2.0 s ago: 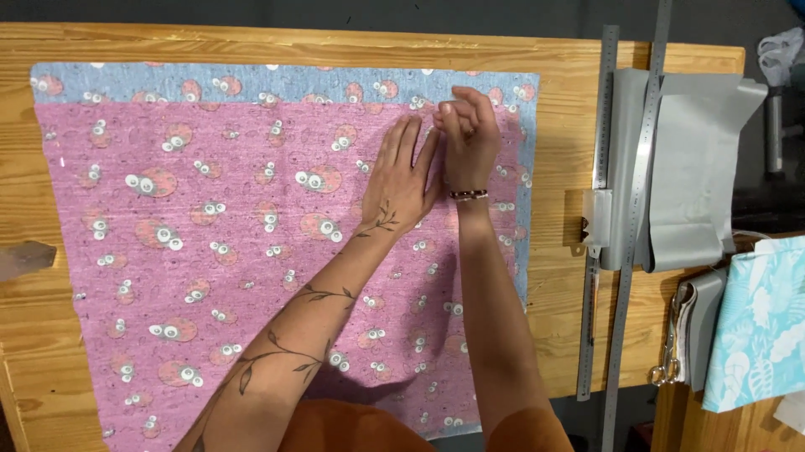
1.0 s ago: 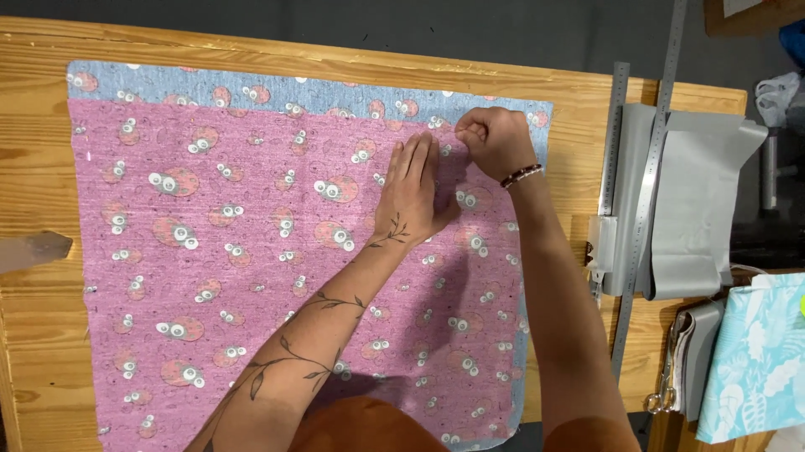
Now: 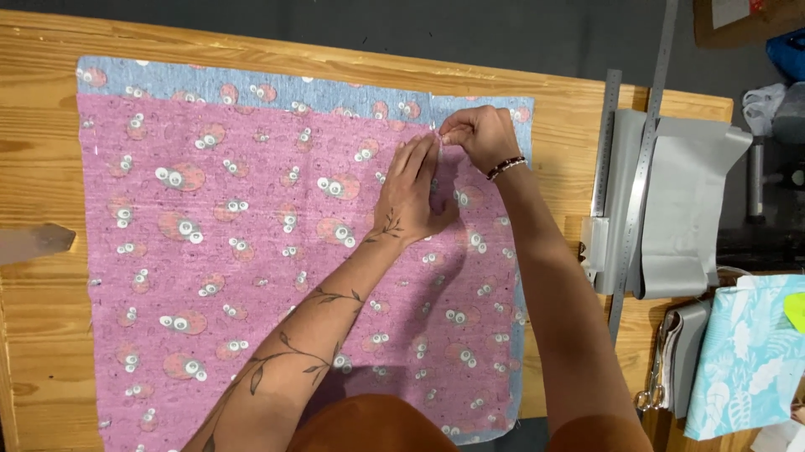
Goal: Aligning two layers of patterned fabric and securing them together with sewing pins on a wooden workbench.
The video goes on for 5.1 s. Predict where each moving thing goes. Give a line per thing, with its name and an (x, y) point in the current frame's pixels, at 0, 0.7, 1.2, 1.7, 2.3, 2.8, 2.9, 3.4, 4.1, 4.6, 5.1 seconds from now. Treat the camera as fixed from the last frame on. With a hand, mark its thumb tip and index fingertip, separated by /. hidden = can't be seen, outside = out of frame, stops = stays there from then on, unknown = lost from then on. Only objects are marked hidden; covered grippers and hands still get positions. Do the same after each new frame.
small translucent pin box: (35, 242) (35, 242) (35, 242) (35, 242) (35, 242) (35, 242) (35, 242) (97, 248) (195, 242) outside outside
sewing pin: hidden hidden hidden hidden hidden hidden hidden hidden hidden (264, 240) (308, 245)
left hand: (448, 199)/(439, 139) (446, 195)/(429, 138) (446, 193)/(431, 139) (460, 195)/(445, 135) (373, 188)/(347, 134) (259, 230)/(252, 205) (169, 255)/(147, 250) (108, 246)/(77, 228) (179, 256)/(185, 239) (2, 219)/outside outside
right hand: (441, 135)/(441, 128) (449, 126)/(445, 125) (435, 133)/(438, 129) (456, 137)/(462, 123) (438, 160)/(434, 133) (17, 253)/outside outside (130, 233)/(134, 216) (209, 245)/(208, 240) (266, 241)/(267, 236) (314, 249)/(315, 246)

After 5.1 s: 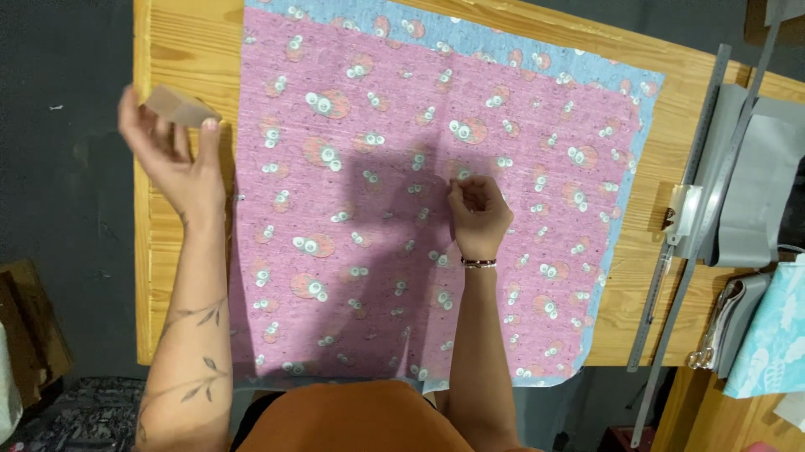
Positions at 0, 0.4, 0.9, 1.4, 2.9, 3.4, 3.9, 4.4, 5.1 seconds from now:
small translucent pin box: (181, 108) (182, 137) stops
blue patterned fabric: (459, 35) (459, 35) (459, 35) (459, 35) (459, 35) (459, 35) (459, 35) (459, 35) (583, 63)
sewing pin: (452, 182) (494, 176) (573, 89) (571, 88) (480, 78) (478, 76) (469, 75) hidden hidden
sewing pin: hidden hidden hidden hidden (440, 84) (445, 84) (442, 83) (418, 123) (382, 185)
left hand: (206, 119)/(140, 99) (436, 167)/(441, 162) (486, 110)/(480, 82) (501, 130)/(490, 70) (481, 129)/(455, 73) (488, 129)/(462, 70) (487, 128)/(464, 70) (477, 128)/(477, 71) (399, 221)/(360, 163)
right hand: (456, 186)/(460, 183) (498, 177)/(495, 174) (573, 98)/(569, 100) (565, 95)/(567, 101) (488, 83)/(484, 77) (482, 79)/(477, 75) (469, 77)/(484, 58) (483, 108)/(507, 67) (476, 197)/(509, 153)

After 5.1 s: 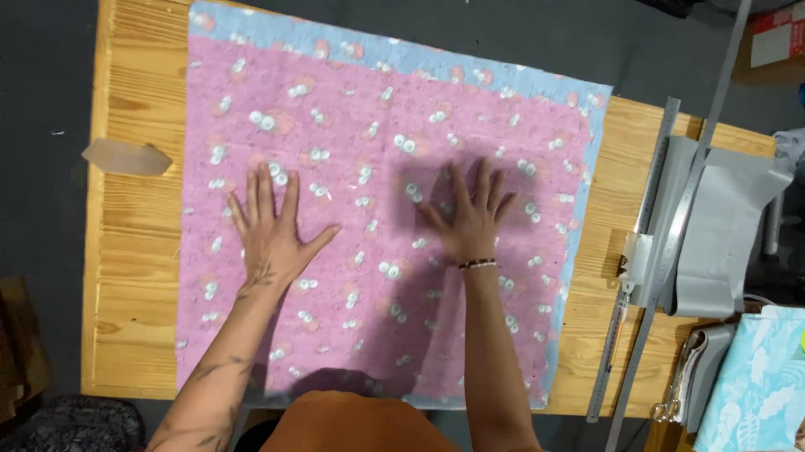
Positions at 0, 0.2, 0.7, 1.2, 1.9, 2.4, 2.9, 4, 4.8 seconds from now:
pink patterned fabric: (372, 226) (379, 251) stops
sewing pin: (328, 195) (328, 195) (325, 195) (306, 303) (323, 338) (329, 345) (258, 394) (265, 389) (253, 399)
left hand: (337, 230)/(295, 173) (338, 230)/(291, 173) (308, 275)/(281, 221) (261, 394)/(241, 355) (241, 447)/(242, 409) (249, 442)/(246, 409) (247, 437)/(244, 407) (247, 450)/(230, 410) (244, 451)/(233, 418)
right hand: (421, 207)/(451, 163) (379, 195)/(389, 171) (327, 195)/(337, 191) (308, 304)/(313, 302) (328, 332)/(325, 326) (338, 336)/(335, 331) (265, 385)/(263, 385) (276, 384)/(273, 379) (262, 392)/(262, 391)

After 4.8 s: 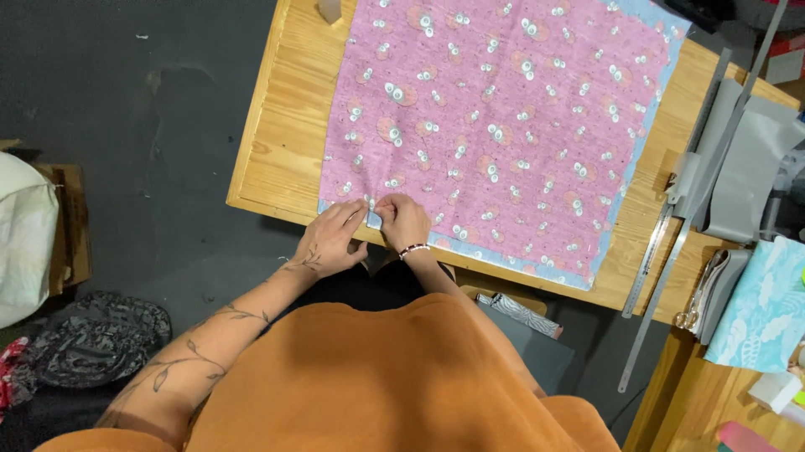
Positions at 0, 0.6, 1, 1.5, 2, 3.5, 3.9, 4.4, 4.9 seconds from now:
sewing pin: hidden hidden hidden (473, 193) (500, 229) (558, 255) (550, 255) (546, 254) (542, 250)
left hand: (368, 242)/(367, 207) (363, 247)/(371, 209) (365, 238)/(363, 206) (450, 224)/(459, 205) (468, 231)/(464, 189) (528, 289)/(547, 257) stops
right hand: (379, 208)/(379, 208) (374, 207)/(381, 200) (426, 182)/(441, 178) (475, 192)/(475, 186) (516, 226)/(514, 225) (561, 253)/(560, 252) (552, 259)/(553, 256) (544, 256)/(546, 253) (541, 255)/(547, 250)

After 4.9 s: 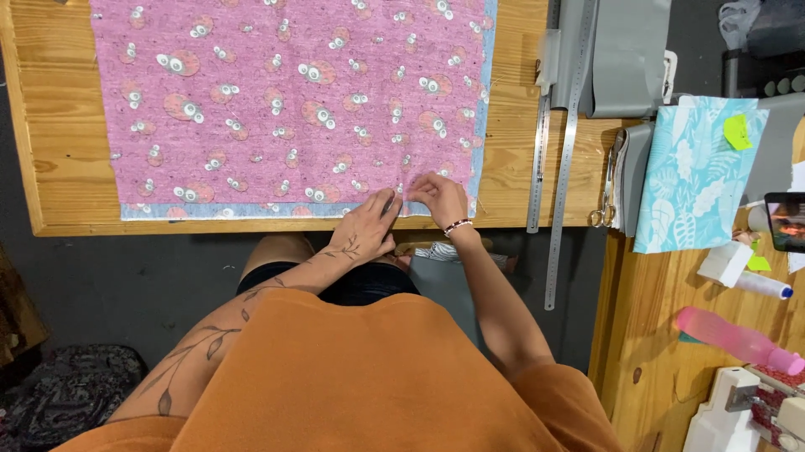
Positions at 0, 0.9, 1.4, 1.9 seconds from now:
left hand: (390, 239)/(399, 202) (355, 232)/(344, 197) (337, 219)/(329, 187) (302, 176)/(255, 148)
right hand: (407, 197)/(413, 190) (226, 124)/(226, 94) (281, 132)/(279, 128) (403, 171)/(399, 176)

